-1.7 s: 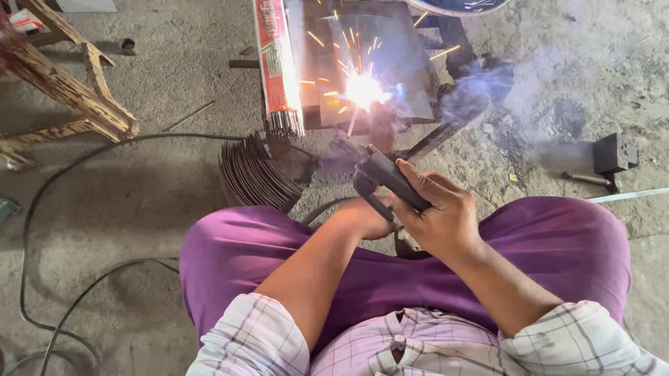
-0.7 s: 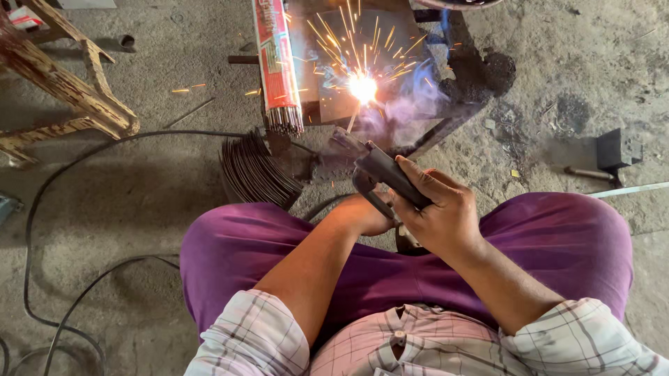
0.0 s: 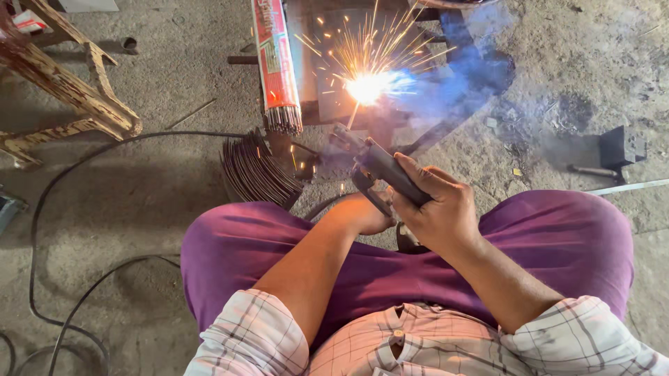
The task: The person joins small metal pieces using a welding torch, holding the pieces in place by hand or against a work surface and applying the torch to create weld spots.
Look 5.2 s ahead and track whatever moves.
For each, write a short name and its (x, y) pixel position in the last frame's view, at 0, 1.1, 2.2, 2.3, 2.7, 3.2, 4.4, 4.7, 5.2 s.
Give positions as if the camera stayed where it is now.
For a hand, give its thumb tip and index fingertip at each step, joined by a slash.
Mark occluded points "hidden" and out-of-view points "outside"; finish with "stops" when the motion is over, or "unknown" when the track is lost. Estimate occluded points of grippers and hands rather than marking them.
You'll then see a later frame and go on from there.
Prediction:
black welding electrode holder with rod and cable: (384, 169) (446, 122) (513, 98) (519, 90) (515, 94) (498, 107) (486, 107) stops
square steel plate with welded bracket: (373, 65) (376, 68) (387, 88) (395, 86) (409, 105) (396, 107) (397, 102) (396, 102) (392, 103)
left hand: (398, 208)/(410, 202) (378, 219)/(366, 203) (303, 160)/(329, 172) (309, 162)/(334, 174) (300, 149)/(319, 167) (281, 144)/(296, 162) (289, 157)/(293, 161) stops
right hand: (398, 192)/(401, 154) (432, 157)/(444, 128) (493, 124)/(514, 98) (495, 120)/(516, 95) (494, 124)/(513, 96) (475, 132)/(497, 108) (464, 129)/(483, 106) stops

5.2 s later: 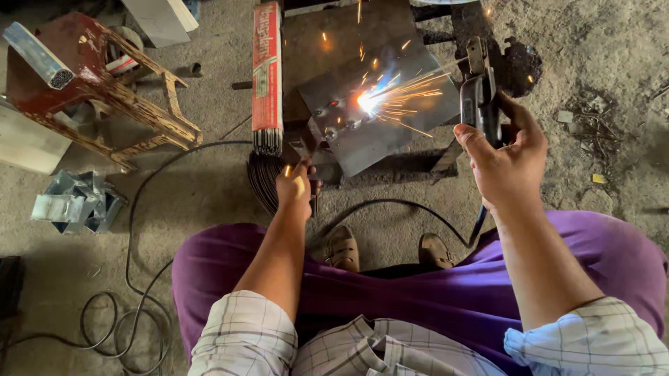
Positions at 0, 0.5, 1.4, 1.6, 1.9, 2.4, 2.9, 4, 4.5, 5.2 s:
black welding electrode holder with rod and cable: (479, 102) (479, 102) (481, 103) (479, 103) (537, 108) outside outside stops
square steel plate with welded bracket: (380, 106) (381, 106) (381, 106) (380, 106) (377, 108) (383, 90) (580, 80) (636, 301) (579, 320) hidden
left hand: (306, 160)/(310, 163) (303, 158)/(307, 161) (307, 157)/(312, 162) (305, 156)/(311, 159) (306, 149)/(317, 153) (313, 126)/(319, 131) (500, 19)/(505, 46) (360, 71)/(363, 96) (462, 138)/(449, 145) outside
right hand: (462, 128)/(491, 95) (463, 128)/(482, 94) (462, 131)/(486, 98) (460, 129)/(483, 96) (545, 114)/(539, 102) outside/(661, 268) outside (659, 312)/(631, 302) (530, 276)/(517, 283) outside

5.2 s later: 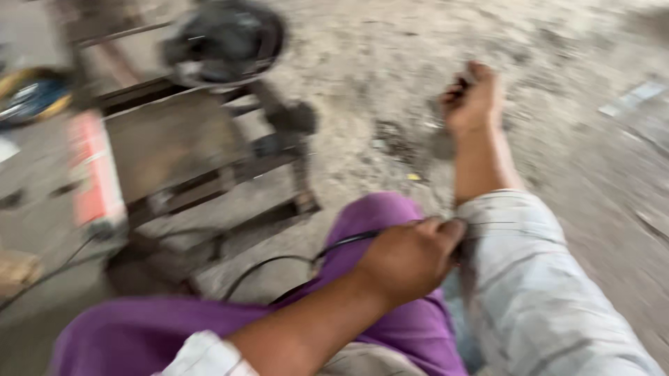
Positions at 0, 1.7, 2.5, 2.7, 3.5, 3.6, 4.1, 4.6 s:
square blue-grey steel plate: hidden (182, 311) (142, 327) (22, 320) (231, 148) (234, 146) (235, 147) (231, 154)
left hand: (458, 256)/(458, 233) (186, 312)/(183, 324) (141, 341)/(141, 341) (25, 359)/(28, 356) (234, 186)/(247, 166) (241, 189)/(251, 168) (253, 190)/(251, 167) (285, 96)/(279, 95)

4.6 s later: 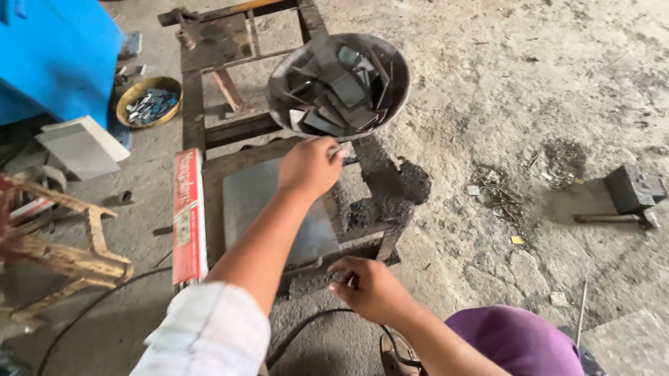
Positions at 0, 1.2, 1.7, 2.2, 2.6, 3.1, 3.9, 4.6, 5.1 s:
black welding electrode holder with rod and cable: outside outside outside outside (606, 368) (593, 325) (345, 310) (337, 310) (335, 312)
small bent steel strip: (334, 151) (282, 243) (283, 248) stops
left hand: (341, 153)/(334, 149) (292, 272)/(289, 261) (278, 266)/(281, 260) stops
right hand: (333, 287)/(333, 273) (350, 260)/(348, 256) (522, 284)/(513, 264) outside/(664, 363) (633, 354)/(614, 346) (619, 281)/(597, 277) (352, 298)/(382, 270) (346, 294)/(371, 269) (343, 296)/(368, 271)

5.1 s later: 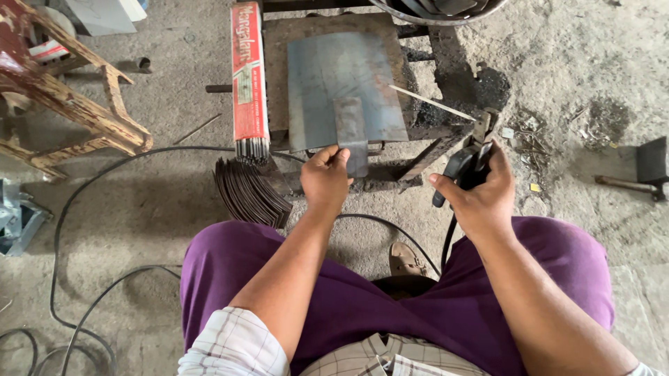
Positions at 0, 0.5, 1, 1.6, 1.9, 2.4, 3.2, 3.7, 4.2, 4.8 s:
black welding electrode holder with rod and cable: (469, 164) (457, 166) (435, 166) (433, 166) (434, 165) (457, 157) (454, 156) stops
right hand: (431, 177)/(463, 157) (421, 183)/(452, 154) (402, 192)/(445, 138) (403, 193)/(441, 139) (402, 190)/(437, 136) (420, 172)/(446, 146) (425, 169)/(442, 150) (421, 170)/(439, 151) stops

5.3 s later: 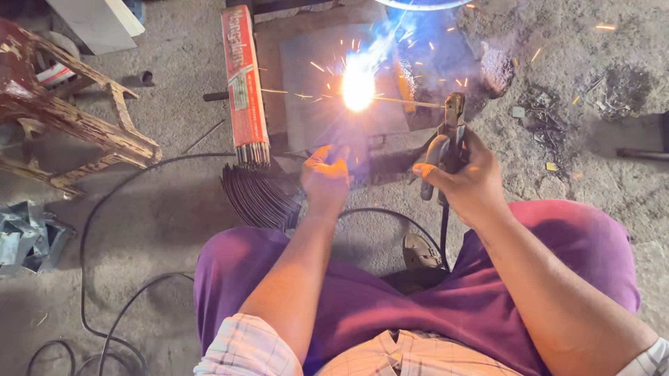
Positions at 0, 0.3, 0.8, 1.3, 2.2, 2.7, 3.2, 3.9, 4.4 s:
black welding electrode holder with rod and cable: (446, 150) (445, 150) (482, 158) (514, 137) (315, 235) (308, 220) (300, 221) (301, 217) (301, 215)
small bent steel strip: (352, 135) (351, 134) (351, 134) (359, 125) (384, 118) (387, 114) (390, 129) stops
left hand: (347, 148)/(339, 147) (347, 148)/(340, 145) (346, 149)/(343, 146) (369, 166)/(350, 177) (391, 161)/(372, 167) (396, 161)/(375, 164) (399, 154)/(382, 152) (396, 145)/(388, 139) (388, 139)/(390, 132)
right hand: (417, 168)/(435, 150) (414, 171)/(432, 151) (474, 141)/(483, 139) (540, 128)/(521, 121) (321, 256)/(318, 220) (315, 239)/(309, 204) (311, 244)/(305, 208) (307, 236)/(304, 204) (309, 233)/(299, 201)

